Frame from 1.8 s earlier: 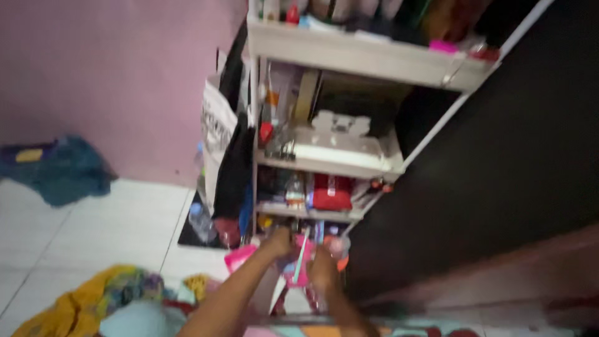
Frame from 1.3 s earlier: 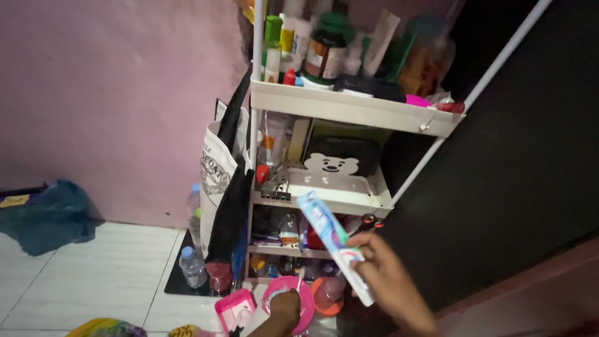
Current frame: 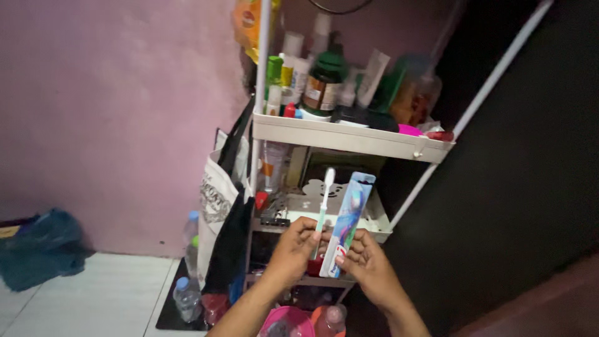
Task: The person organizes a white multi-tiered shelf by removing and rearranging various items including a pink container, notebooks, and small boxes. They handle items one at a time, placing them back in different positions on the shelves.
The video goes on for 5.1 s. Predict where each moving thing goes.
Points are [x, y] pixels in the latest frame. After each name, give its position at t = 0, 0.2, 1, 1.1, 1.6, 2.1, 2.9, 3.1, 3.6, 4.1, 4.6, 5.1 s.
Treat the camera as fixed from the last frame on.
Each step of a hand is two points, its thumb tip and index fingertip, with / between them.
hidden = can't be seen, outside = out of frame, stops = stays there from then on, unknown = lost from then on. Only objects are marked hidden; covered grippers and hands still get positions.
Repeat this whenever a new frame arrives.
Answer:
toothbrush in blue blister pack: [347, 225] [349, 217] [388, 187] [386, 191] [393, 198] [392, 192] stops
white and mint green toothbrush: [323, 213] [317, 202] [319, 223] [320, 224] [319, 213] [345, 225] [358, 243] [406, 241] [383, 234] [379, 232] hidden hidden
left hand: [319, 234]/[321, 230] [320, 233]/[318, 227] [315, 240]/[305, 231] [314, 240]/[304, 231] [312, 237]/[305, 228] [332, 252]/[327, 240] [309, 243]/[304, 234] [312, 246]/[304, 240] [308, 242]/[301, 237] [305, 242]/[298, 237] [299, 242]/[292, 236] [297, 242]/[290, 224]
right hand: [337, 260]/[339, 239] [341, 250]/[347, 230] [372, 220]/[381, 201] [371, 222]/[380, 202] [381, 227]/[391, 211] [350, 245]/[356, 228] [385, 244]/[387, 239] [424, 239]/[427, 240] [394, 234]/[407, 227] [383, 228]/[392, 226] [379, 241]/[379, 228] [381, 229]/[379, 226]

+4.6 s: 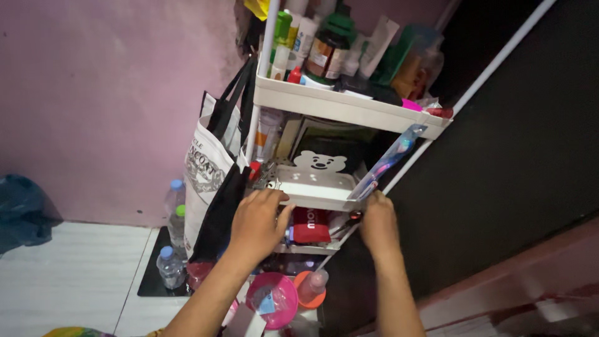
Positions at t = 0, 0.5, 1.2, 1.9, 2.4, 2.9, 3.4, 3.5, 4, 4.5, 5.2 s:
toothbrush in blue blister pack: [387, 164] [387, 164] [387, 164] [387, 164] [384, 163] [395, 166] [398, 171] [400, 165] [411, 169] stops
small clear plastic bag with blue label: [270, 301] [270, 301] [270, 301] [270, 301] [270, 301] [270, 301] [270, 301] [270, 301] [270, 301] [266, 303] [322, 213]
left hand: [291, 207]/[284, 201] [289, 207]/[282, 189] [287, 197]/[281, 179] [285, 200]/[279, 181] [284, 200]/[279, 179] [283, 198]/[278, 178] [281, 199]/[276, 179] [282, 197]/[278, 179] [295, 227]/[299, 198] [289, 220]/[293, 190] [276, 207]/[275, 185]
right hand: [367, 209]/[367, 196] [369, 198]/[367, 195] [372, 204]/[371, 196] [377, 192]/[379, 190] [415, 121]/[432, 108] [433, 119]/[439, 112] [429, 128]/[440, 119] [414, 143]/[430, 134] [279, 273]/[282, 258] [265, 312]/[276, 292] [331, 219]/[335, 208]

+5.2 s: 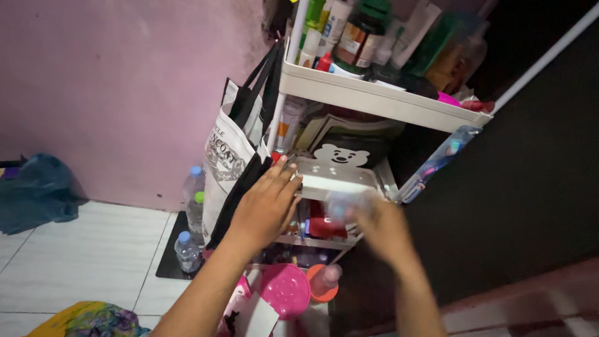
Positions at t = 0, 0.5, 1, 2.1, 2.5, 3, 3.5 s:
small clear plastic bag with blue label: [347, 206] [354, 134] [351, 140] [288, 170] stops
left hand: [297, 198]/[297, 176] [296, 197]/[296, 175] [312, 198]/[314, 161] [235, 164]/[248, 154] [243, 181]/[256, 167] [250, 188]/[258, 174] [257, 193]/[263, 178]
right hand: [351, 213]/[356, 202] [366, 143]/[369, 127] [354, 145]/[367, 136] [294, 148]/[304, 157] [295, 151]/[305, 160] [293, 222]/[297, 219] [273, 304]/[275, 288]

